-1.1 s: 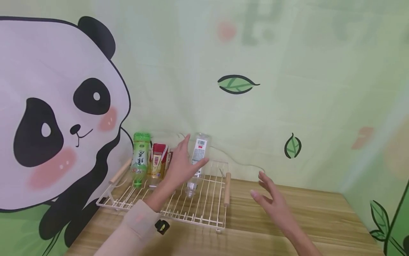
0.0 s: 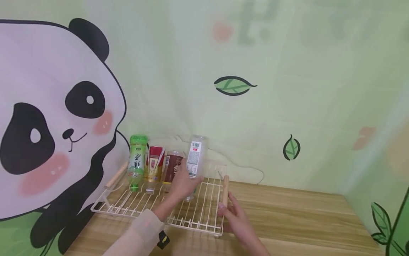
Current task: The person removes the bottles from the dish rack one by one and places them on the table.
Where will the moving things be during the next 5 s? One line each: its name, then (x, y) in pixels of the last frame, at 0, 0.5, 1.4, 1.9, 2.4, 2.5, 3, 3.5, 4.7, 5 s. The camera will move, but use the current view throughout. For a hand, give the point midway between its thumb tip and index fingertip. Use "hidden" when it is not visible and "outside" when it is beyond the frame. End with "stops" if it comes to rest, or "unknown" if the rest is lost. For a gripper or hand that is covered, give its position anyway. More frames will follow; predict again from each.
clear bottle with white label: (194, 165) (195, 165) (226, 163) (234, 186) (235, 188) (236, 186) (269, 174) (298, 174) (368, 179) (373, 187)
left hand: (192, 164) (192, 165) (213, 166) (227, 180) (229, 182) (230, 180) (204, 157) (182, 153) (177, 161) (177, 163)
right hand: (220, 191) (221, 192) (252, 170) (240, 180) (238, 182) (240, 180) (271, 174) (297, 175) (352, 178) (353, 186)

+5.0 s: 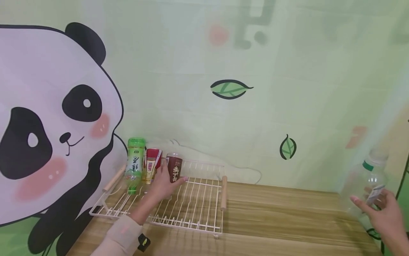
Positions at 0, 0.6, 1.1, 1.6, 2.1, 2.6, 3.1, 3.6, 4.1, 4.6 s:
clear bottle with white label: (367, 185) (352, 195) (347, 198) stops
bottle with brown label: (174, 171) (174, 170) (174, 171) (177, 173) (181, 167) (184, 166) (207, 166) (221, 179) (225, 190) (228, 192)
left hand: (175, 164) (173, 167) (171, 167) (175, 173) (178, 167) (185, 163) (206, 166) (217, 175) (219, 183) (223, 186)
right hand: (348, 184) (335, 198) (336, 198) (335, 199) (335, 210) (325, 211) (282, 187) (245, 174) (228, 183) (228, 187)

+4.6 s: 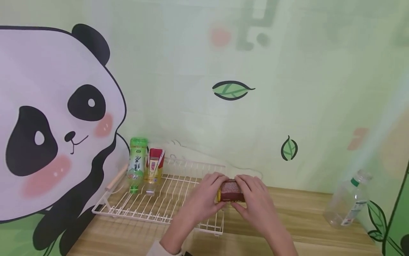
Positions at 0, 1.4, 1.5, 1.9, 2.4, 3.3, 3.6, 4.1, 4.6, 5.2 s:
bottle with brown label: (230, 191) (226, 195) (226, 195) (226, 198) (247, 195) (333, 193) (331, 200) (325, 208) (322, 209) (320, 209)
left hand: (224, 186) (228, 190) (229, 190) (229, 188) (215, 171) (160, 145) (158, 153) (158, 159) stops
right hand: (229, 187) (230, 191) (230, 191) (231, 191) (245, 186) (312, 180) (314, 186) (311, 195) stops

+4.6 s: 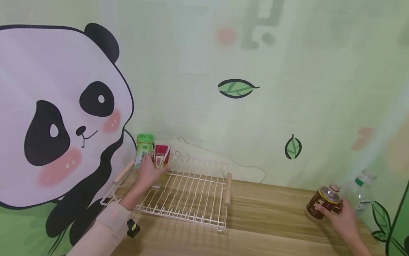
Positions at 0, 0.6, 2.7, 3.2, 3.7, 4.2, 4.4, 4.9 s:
bottle with red and yellow label: (160, 162) (162, 162) (175, 156) (197, 157) (222, 174) (234, 184) stops
left hand: (162, 156) (164, 158) (174, 157) (193, 160) (214, 175) (223, 181) (224, 183) (226, 184)
right hand: (314, 194) (312, 196) (311, 211) (288, 199) (265, 183) (240, 179) (236, 181) (235, 183)

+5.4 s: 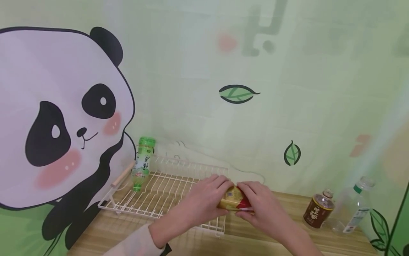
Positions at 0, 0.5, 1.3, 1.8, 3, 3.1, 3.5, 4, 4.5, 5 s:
bottle with red and yellow label: (235, 198) (243, 198) (295, 181) (295, 184) (289, 200) stops
green tea bottle: (142, 163) (142, 163) (142, 163) (142, 163) (147, 157) (147, 157) (147, 158) (148, 158) (151, 158) (153, 157)
left hand: (227, 194) (219, 179) (152, 145) (146, 151) (149, 158) (149, 159) (150, 162) (148, 165) (149, 168) (152, 167)
right hand: (232, 193) (240, 195) (277, 179) (283, 184) (284, 197) (284, 198) (285, 198) (285, 198) (285, 200) (285, 212)

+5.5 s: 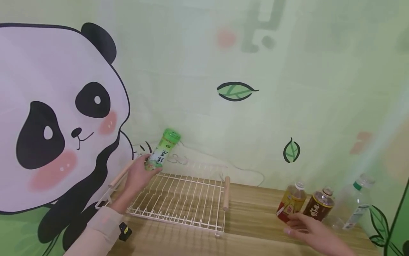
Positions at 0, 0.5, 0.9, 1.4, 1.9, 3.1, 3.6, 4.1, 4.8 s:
green tea bottle: (161, 152) (206, 162) (231, 179) (234, 189) (235, 191) (271, 182) (268, 186) (265, 192) hidden
left hand: (158, 159) (192, 165) (213, 177) (223, 184) (224, 186) (199, 190) (196, 215) (196, 223) unknown
right hand: (276, 215) (256, 191) (240, 177) (234, 186) (233, 187) (261, 178) (259, 182) (257, 186) unknown

